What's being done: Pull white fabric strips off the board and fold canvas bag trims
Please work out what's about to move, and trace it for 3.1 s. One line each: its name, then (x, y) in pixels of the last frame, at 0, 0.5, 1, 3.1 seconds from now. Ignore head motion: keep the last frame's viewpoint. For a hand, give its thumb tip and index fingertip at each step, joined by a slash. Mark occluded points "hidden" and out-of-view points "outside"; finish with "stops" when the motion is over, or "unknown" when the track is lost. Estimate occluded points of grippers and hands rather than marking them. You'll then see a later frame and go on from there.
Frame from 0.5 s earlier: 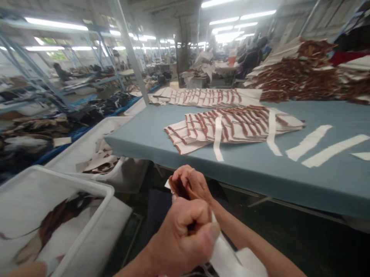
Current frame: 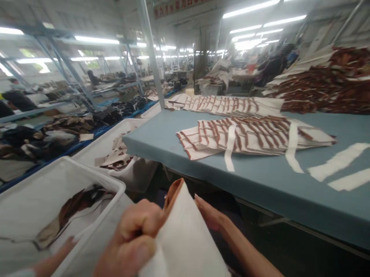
cream canvas bag with brown lining: (182, 239) (186, 191) (183, 188) hidden
right hand: (188, 191)/(179, 205) (220, 164)/(214, 171) (192, 180)/(200, 187) unknown

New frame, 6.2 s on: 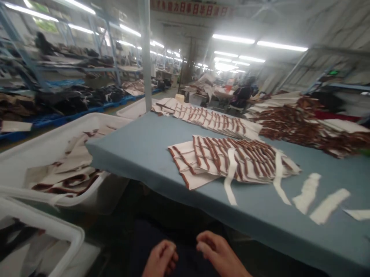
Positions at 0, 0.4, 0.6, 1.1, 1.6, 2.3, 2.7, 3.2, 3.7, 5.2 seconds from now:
cream canvas bag with brown lining: (188, 171) (188, 171) (188, 169) (184, 209) (203, 229) outside outside outside outside outside
left hand: (175, 237)/(175, 238) (195, 182)/(193, 184) (194, 178)/(191, 178) (155, 198)/(157, 185) unknown
right hand: (196, 245)/(194, 248) (206, 179)/(206, 164) (199, 168)/(197, 159) (200, 165)/(203, 160) (202, 183)/(201, 165) (249, 271)/(236, 271) outside/(239, 271) outside outside outside

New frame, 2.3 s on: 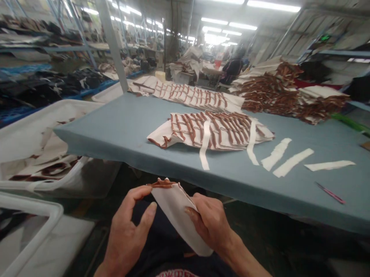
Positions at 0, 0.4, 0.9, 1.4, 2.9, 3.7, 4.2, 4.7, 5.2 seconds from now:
cream canvas bag with brown lining: (178, 213) (176, 217) (152, 226) (160, 248) (155, 259) (164, 253) (163, 223) (166, 218) (163, 210)
left hand: (149, 201)/(149, 194) (156, 205)/(159, 201) (150, 218)/(152, 236) (150, 224)/(151, 247) (152, 224)/(152, 246) (159, 215)/(149, 237) (158, 205)/(157, 223) (164, 211)/(165, 220) (163, 202)/(164, 207)
right hand: (188, 209)/(186, 214) (187, 215)/(186, 213) (155, 234)/(165, 228) (140, 234)/(162, 224) (153, 226)/(154, 224) (156, 208)/(161, 209) (155, 203)/(163, 203) (170, 218)/(168, 216) (175, 219)/(170, 219)

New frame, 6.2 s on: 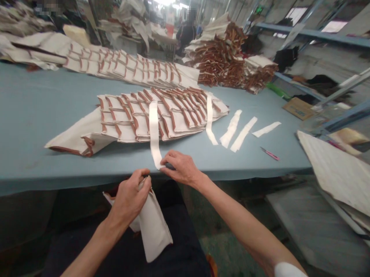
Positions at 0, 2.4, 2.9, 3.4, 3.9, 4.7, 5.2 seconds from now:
cream canvas bag with brown lining: (147, 219) (129, 198) (125, 200) (129, 254) outside outside hidden
white fabric strip: (154, 135) (155, 74) (123, 41) (56, 178) outside hidden hidden
left hand: (149, 177)/(150, 174) (155, 186)/(163, 172) (151, 180)/(155, 166) (117, 187)/(122, 175) outside/(49, 240) outside unknown
right hand: (161, 168)/(161, 166) (153, 46)/(151, 45) outside/(101, 6) unknown

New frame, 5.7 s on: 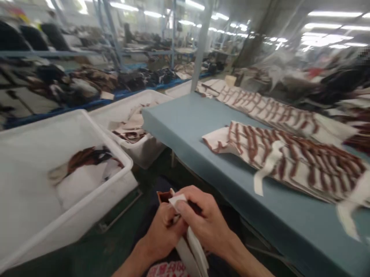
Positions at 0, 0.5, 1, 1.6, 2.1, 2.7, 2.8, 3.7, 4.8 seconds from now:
cream canvas bag with brown lining: (186, 235) (198, 238) (194, 224) (205, 218) (203, 220) (206, 218) (206, 218) (200, 213) (202, 229)
white fabric strip: (178, 203) (227, 201) (207, 235) (216, 220) (212, 219) (211, 214) (211, 214) (216, 242) (211, 273)
right hand: (182, 202)/(178, 214) (228, 194)/(216, 201) (206, 226)/(209, 239) (215, 215)/(219, 223) (213, 214)/(216, 219) (212, 210)/(216, 216) (212, 210)/(216, 217) (213, 211)/(213, 225) (197, 233)/(216, 225)

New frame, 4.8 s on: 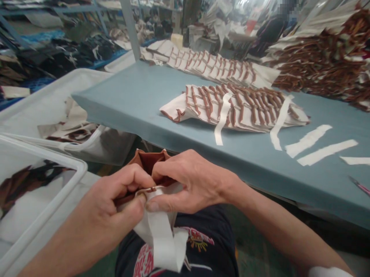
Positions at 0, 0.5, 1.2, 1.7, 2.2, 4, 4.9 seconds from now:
cream canvas bag with brown lining: (151, 200) (167, 199) (165, 191) (171, 199) (175, 202) (182, 201) (181, 207)
white fabric strip: (163, 235) (161, 227) (167, 223) (171, 231) (177, 233) (151, 225) (151, 224)
left hand: (151, 193)/(151, 201) (148, 194)/(162, 194) (143, 179)/(158, 184) (161, 192)/(152, 207) (172, 190)/(160, 210) unknown
right hand: (143, 208)/(167, 189) (147, 205)/(179, 191) (167, 189)/(176, 198) (174, 192)/(184, 197) (176, 198)/(183, 197) (173, 206)/(189, 188) (183, 187)/(192, 178)

